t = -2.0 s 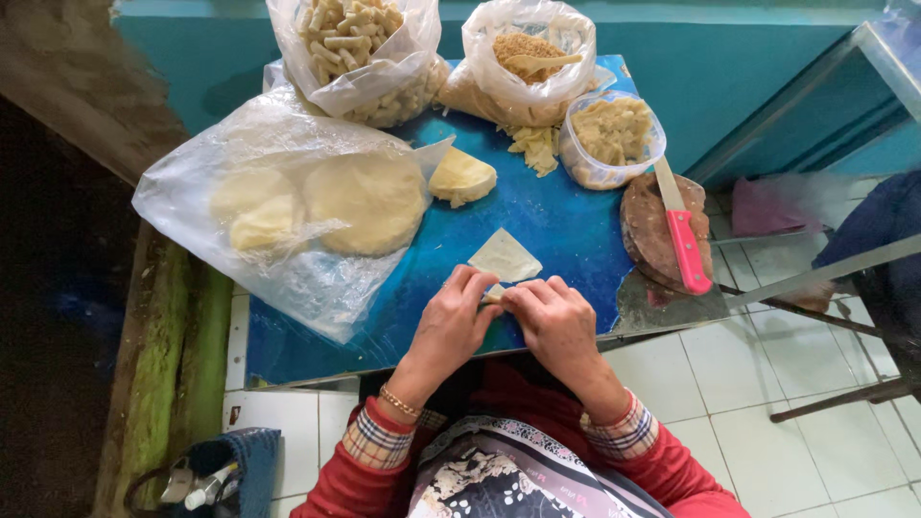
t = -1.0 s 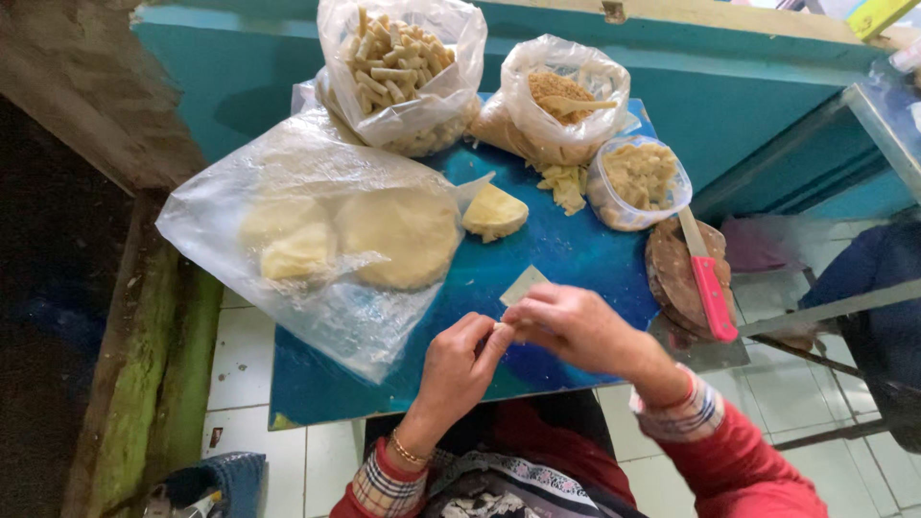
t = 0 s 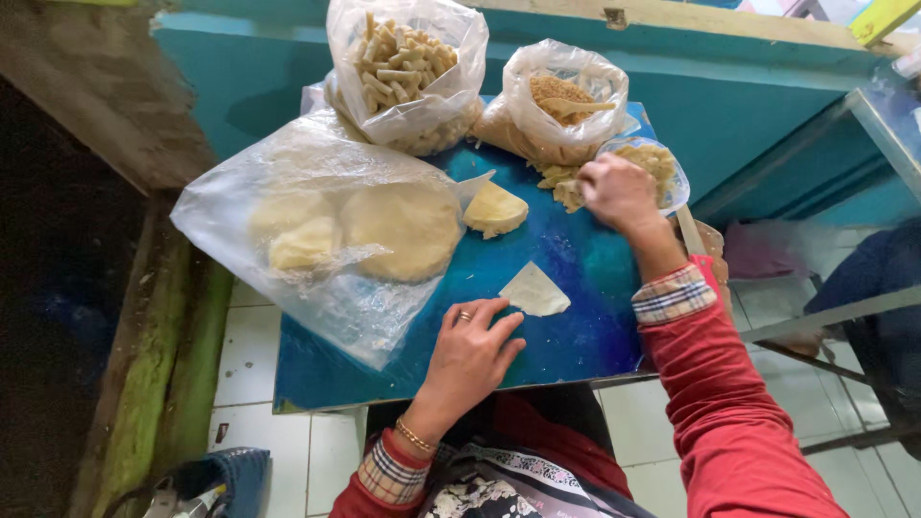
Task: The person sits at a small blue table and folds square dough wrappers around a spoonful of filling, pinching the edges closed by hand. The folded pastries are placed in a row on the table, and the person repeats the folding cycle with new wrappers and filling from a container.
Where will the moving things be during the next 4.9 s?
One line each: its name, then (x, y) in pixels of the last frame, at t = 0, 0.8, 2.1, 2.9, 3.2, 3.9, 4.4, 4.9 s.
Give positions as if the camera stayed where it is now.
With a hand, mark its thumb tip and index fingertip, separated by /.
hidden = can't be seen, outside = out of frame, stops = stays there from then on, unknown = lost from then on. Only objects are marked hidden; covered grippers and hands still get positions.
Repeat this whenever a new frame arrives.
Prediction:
small dough scrap: (578, 184) (514, 328) (519, 306) (515, 292) hidden hidden hidden hidden
left hand: (520, 344)/(516, 319) (508, 329)/(509, 308) (513, 318)/(505, 310) (505, 275)/(500, 273) (510, 277)/(504, 281) (504, 286)/(499, 289) (515, 296)/(513, 292) (514, 297)/(512, 295)
right hand: (584, 183)/(586, 181) (525, 333)/(527, 328) (530, 305)/(523, 289) (524, 284)/(537, 270) (602, 233)/(603, 225) (604, 208)/(611, 195) (555, 273)/(525, 254) (571, 271)/(540, 257)

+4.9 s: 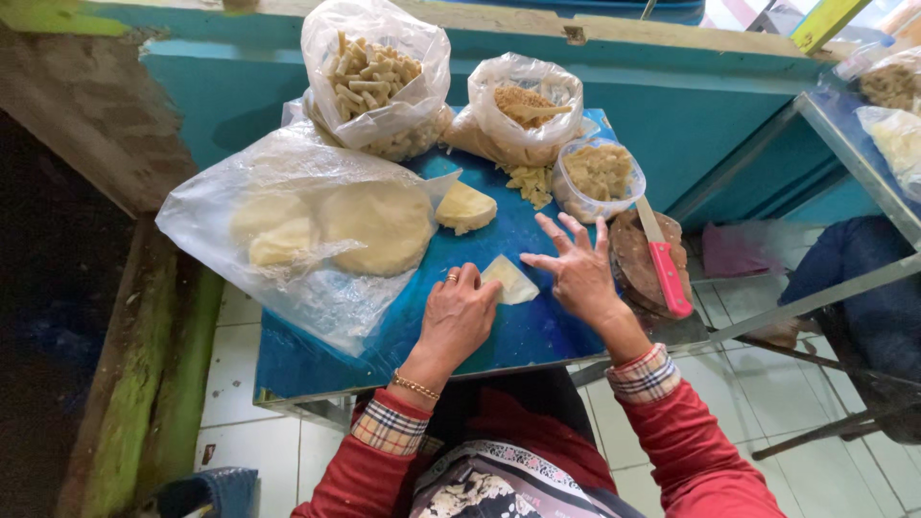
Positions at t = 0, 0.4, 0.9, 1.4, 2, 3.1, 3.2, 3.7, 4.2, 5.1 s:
pale pastry wrapper: (509, 282) (511, 283) (511, 282) (512, 281) (513, 293) (511, 287) (509, 284) (505, 286) (511, 292) (491, 277)
small filling spoon: (544, 111) (544, 111) (544, 111) (544, 111) (545, 116) (534, 277) (532, 280) (537, 276) (560, 121) (540, 114)
left hand: (493, 299)/(490, 297) (496, 301)/(493, 298) (497, 301)/(494, 298) (497, 301)/(494, 298) (495, 316)/(496, 310) (488, 297)/(492, 282) (491, 297)/(498, 282) (481, 298)/(481, 286) (486, 312)/(479, 304) (471, 274)/(463, 271)
right hand: (547, 273)/(517, 261) (589, 219)/(603, 209) (605, 213)/(608, 189) (573, 248)/(544, 227) (560, 113)/(564, 99) (544, 282)/(546, 282) (539, 283)/(544, 281) (544, 283)/(544, 277) (579, 125)/(572, 131) (503, 279)/(514, 273)

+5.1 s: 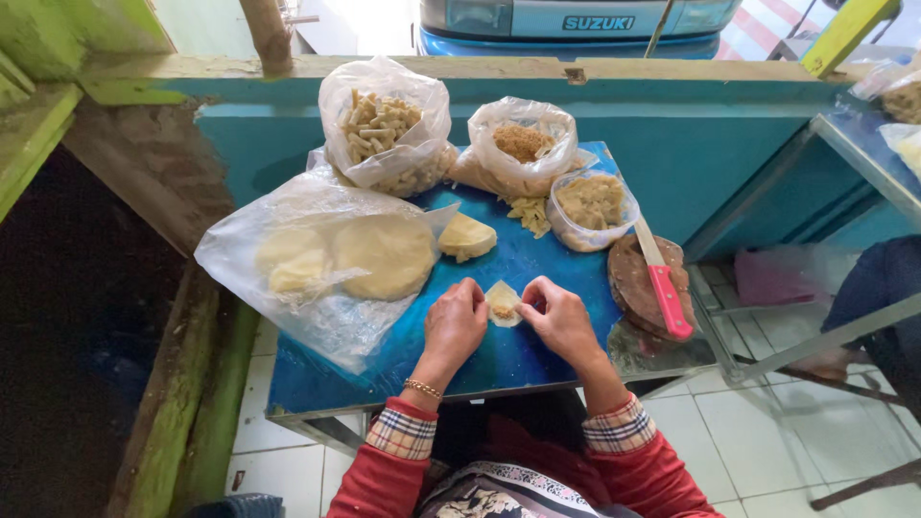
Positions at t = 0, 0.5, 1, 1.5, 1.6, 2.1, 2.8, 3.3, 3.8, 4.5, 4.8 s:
left hand: (485, 303)/(477, 300) (495, 322)/(493, 315) (501, 309)/(495, 306) (498, 291)/(492, 290) (497, 298)/(494, 297) (503, 304)/(496, 302) (502, 330)/(499, 328) (499, 318)/(499, 320) (474, 322)/(482, 307) (491, 331)/(499, 318) (481, 326)/(488, 314)
right hand: (516, 308)/(527, 301) (507, 331)/(505, 310) (505, 304)/(507, 304) (504, 302)/(509, 297) (504, 300)/(510, 295) (509, 306)/(509, 301) (518, 327)/(517, 319) (521, 324)/(516, 309) (519, 318)/(514, 285) (497, 258)/(501, 242) (503, 213)/(505, 216)

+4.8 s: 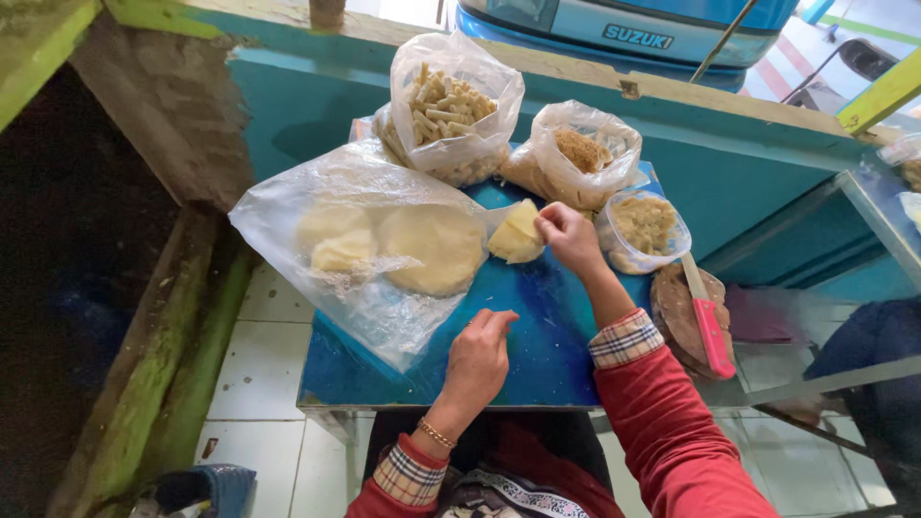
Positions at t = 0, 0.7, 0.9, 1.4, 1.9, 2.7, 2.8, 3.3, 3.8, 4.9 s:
thin bunch of dough wrappers: (522, 226) (498, 226) (503, 229) (541, 244) (515, 314) (522, 322) (521, 326) (517, 326) (504, 313) (498, 326)
triangular dough wrapper: hidden hidden hidden hidden hidden hidden hidden hidden (553, 319) (546, 300)
left hand: (504, 329)/(513, 317) (488, 320)/(500, 307) (489, 320)/(501, 307) (504, 298)/(509, 283) (508, 323)/(518, 309) (515, 334)/(518, 307) (517, 334)/(518, 310) (512, 330)/(517, 311) (492, 320)/(491, 296) (487, 336)/(489, 305)
right hand: (534, 216)/(535, 218) (498, 240)/(503, 227) (508, 222)/(508, 217) (559, 244)/(553, 236) (524, 329)/(526, 319) (519, 342)/(526, 327) (523, 333)/(525, 323) (529, 336)/(525, 333) (574, 317)/(571, 311) (556, 317)/(546, 303)

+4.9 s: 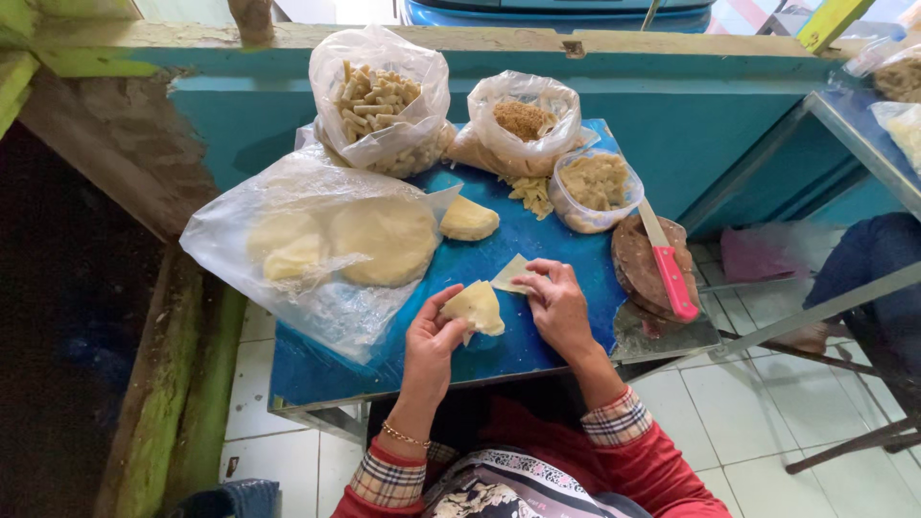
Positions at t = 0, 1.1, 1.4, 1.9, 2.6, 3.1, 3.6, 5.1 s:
triangular dough wrapper: hidden hidden (497, 301) (549, 263) (511, 294) (514, 292) stops
left hand: (464, 319)/(462, 289) (478, 317)/(475, 308) (475, 319)/(473, 314) (451, 309)/(451, 305) (457, 309)/(454, 306) (463, 314)/(461, 309) (465, 315)/(463, 310) (449, 311)/(452, 309)
right hand: (531, 290)/(518, 278) (490, 330)/(493, 314) (512, 309)/(508, 306) (542, 285)/(548, 278) (518, 307)/(520, 300) (543, 305)/(537, 297) (542, 308)/(534, 305) (535, 308)/(523, 304)

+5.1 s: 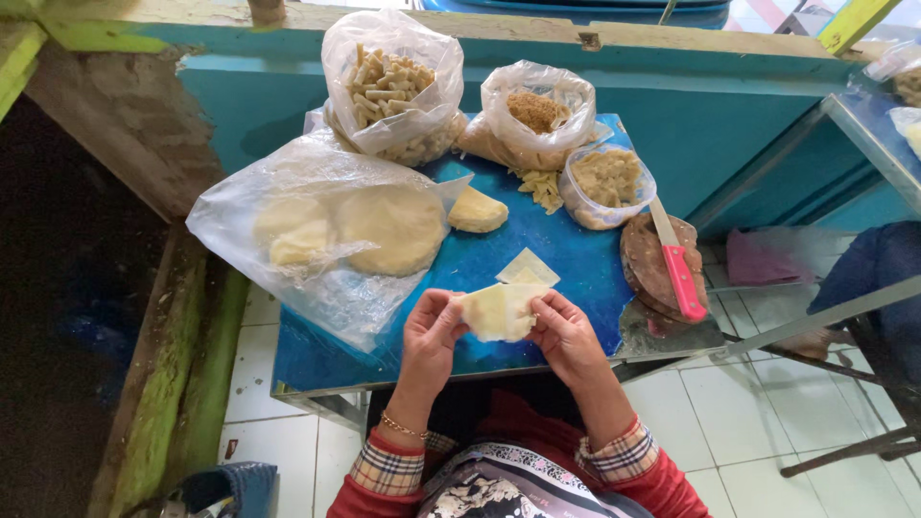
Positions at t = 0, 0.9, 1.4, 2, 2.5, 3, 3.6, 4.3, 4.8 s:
thin bunch of dough wrappers: (484, 311) (476, 313) (504, 336) (507, 360) (507, 362) (509, 365) (506, 358) (499, 351) (464, 336)
triangular dough wrapper: hidden hidden hidden hidden hidden hidden hidden (515, 334) (550, 332)
left hand: (454, 304)/(457, 302) (457, 303)/(458, 303) (507, 330)/(501, 330) (500, 346)/(503, 346) (497, 351)/(501, 348) (506, 357)/(509, 354) (492, 350)/(493, 345) (480, 349)/(482, 343) (454, 333)/(439, 317)
right hand: (540, 304)/(529, 300) (523, 329)/(525, 314) (507, 349)/(515, 329) (512, 353)/(507, 347) (523, 349)/(516, 348) (522, 357)/(515, 350) (533, 339)/(519, 338) (525, 343)/(526, 323) (570, 334)/(573, 314)

